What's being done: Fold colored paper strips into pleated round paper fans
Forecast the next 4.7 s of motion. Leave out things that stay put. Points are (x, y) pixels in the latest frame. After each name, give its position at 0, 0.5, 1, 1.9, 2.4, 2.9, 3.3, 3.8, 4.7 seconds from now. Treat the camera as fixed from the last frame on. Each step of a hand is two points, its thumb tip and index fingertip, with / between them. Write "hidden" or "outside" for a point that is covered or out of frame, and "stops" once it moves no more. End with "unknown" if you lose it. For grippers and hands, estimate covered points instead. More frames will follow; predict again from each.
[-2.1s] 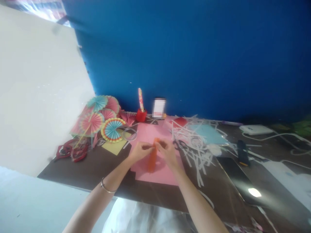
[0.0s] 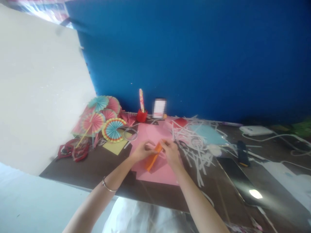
orange folded paper strip: (154, 156) (154, 156) (156, 158) (154, 154) (152, 149) (153, 149) (152, 148) (152, 145) (150, 140)
left hand: (158, 152)/(155, 146) (159, 153)/(158, 149) (159, 158)/(160, 149) (157, 155)/(158, 147) (154, 149)/(154, 141) (155, 150)/(154, 141) (154, 149)/(153, 140) (151, 149)/(152, 138) (151, 143)/(146, 132)
right hand: (160, 140)/(160, 143) (157, 142)/(158, 144) (160, 140)/(161, 146) (161, 139)/(161, 144) (156, 142)/(156, 147) (155, 143)/(155, 149) stops

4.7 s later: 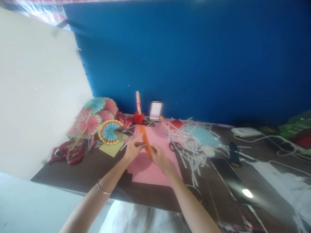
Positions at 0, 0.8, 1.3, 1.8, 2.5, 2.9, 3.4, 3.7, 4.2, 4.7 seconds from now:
orange folded paper strip: (146, 142) (143, 139) (148, 140) (150, 141) (150, 141) (151, 140) (150, 140) (150, 144) (147, 148) (147, 149)
left hand: (147, 145)/(143, 134) (139, 137)/(134, 139) (139, 137)/(134, 134) (144, 145)/(145, 140) (143, 143)/(144, 140) (144, 143)/(143, 141) (142, 141)/(143, 141) (142, 144)/(143, 144) (141, 148)/(145, 149) (138, 150)/(143, 150)
right hand: (150, 147)/(149, 151) (151, 145)/(149, 145) (156, 143)/(157, 140) (158, 142)/(157, 142) (156, 142)/(157, 142) (156, 143)/(156, 143) (156, 142)/(156, 143) (156, 144)/(155, 146) (151, 151)/(148, 152) (150, 151)/(149, 154)

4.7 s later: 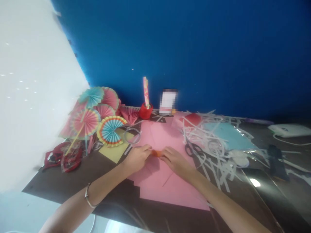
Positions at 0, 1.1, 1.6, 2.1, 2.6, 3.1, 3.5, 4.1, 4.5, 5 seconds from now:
orange folded paper strip: (156, 153) (155, 151) (155, 152) (156, 152) (156, 153) (156, 150) (155, 147) (153, 141) (158, 147) (157, 145)
left hand: (145, 155)/(152, 155) (148, 149)/(149, 151) (147, 150)/(150, 149) (146, 150)/(150, 150) (150, 152)/(152, 150) (150, 150)/(149, 152) (145, 145)/(146, 143) (143, 139)/(140, 135) (150, 145)/(147, 141) (148, 144)/(148, 142)
right hand: (161, 157)/(159, 160) (160, 151)/(161, 152) (160, 149)/(161, 154) (161, 153)/(163, 154) (162, 152)/(163, 156) (164, 149)/(165, 152) (164, 148)/(163, 150) (166, 141)/(163, 143) (158, 146)/(158, 148) (168, 143)/(166, 148)

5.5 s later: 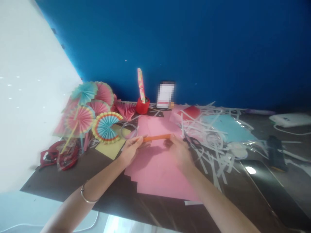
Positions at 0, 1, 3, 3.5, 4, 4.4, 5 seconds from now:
orange folded paper strip: (155, 138) (151, 145) (156, 145) stops
left hand: (143, 137)/(146, 136) (143, 149)/(148, 148) (150, 151)/(151, 146) (150, 160)/(153, 147) (152, 159)/(155, 148) (151, 156)/(154, 147) (151, 156)/(157, 147)
right hand: (172, 133)/(167, 136) (158, 150)/(152, 149) (154, 145)/(161, 149) (161, 144)/(162, 147) (160, 144)/(161, 141) (164, 145)/(165, 146) (167, 145)/(168, 145)

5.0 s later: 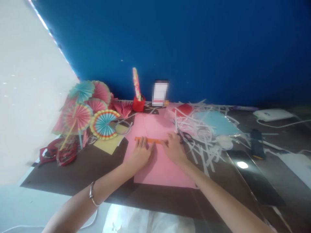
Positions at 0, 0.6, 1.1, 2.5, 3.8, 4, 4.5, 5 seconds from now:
thin roll of white double-sided tape: (122, 128) (122, 128) (122, 128) (122, 128) (151, 138) (152, 139) (155, 140) (157, 146)
left hand: (147, 150)/(153, 142) (146, 150)/(153, 142) (146, 151)/(153, 142) (150, 152)/(154, 141) (150, 150)/(154, 146) (150, 150)/(156, 148) (147, 143)/(147, 138) (146, 145)/(148, 140)
right hand: (161, 139)/(163, 139) (164, 139)/(167, 143) (164, 139)/(164, 139) (166, 139)/(164, 138) (159, 145)/(159, 135) (159, 144)/(161, 135) (163, 142)/(164, 138) (165, 146)/(165, 138)

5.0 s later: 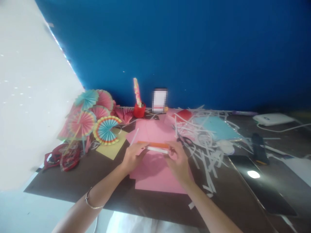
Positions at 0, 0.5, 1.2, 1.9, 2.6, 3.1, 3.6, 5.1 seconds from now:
thin roll of white double-sided tape: (157, 150) (156, 149) (157, 149) (155, 148) (151, 146) (153, 147) (153, 158) (130, 135)
left hand: (147, 150)/(149, 145) (148, 151)/(149, 143) (149, 153)/(152, 147) (148, 153)/(153, 149) (150, 157)/(155, 155) (147, 149)/(150, 148) (149, 149)/(152, 152) (125, 135)/(128, 133)
right hand: (165, 150)/(165, 142) (164, 150)/(163, 146) (166, 149)/(165, 145) (164, 154)/(160, 149) (164, 155)/(160, 149) (177, 145)/(174, 140) (164, 151)/(162, 146) (170, 146)/(170, 148)

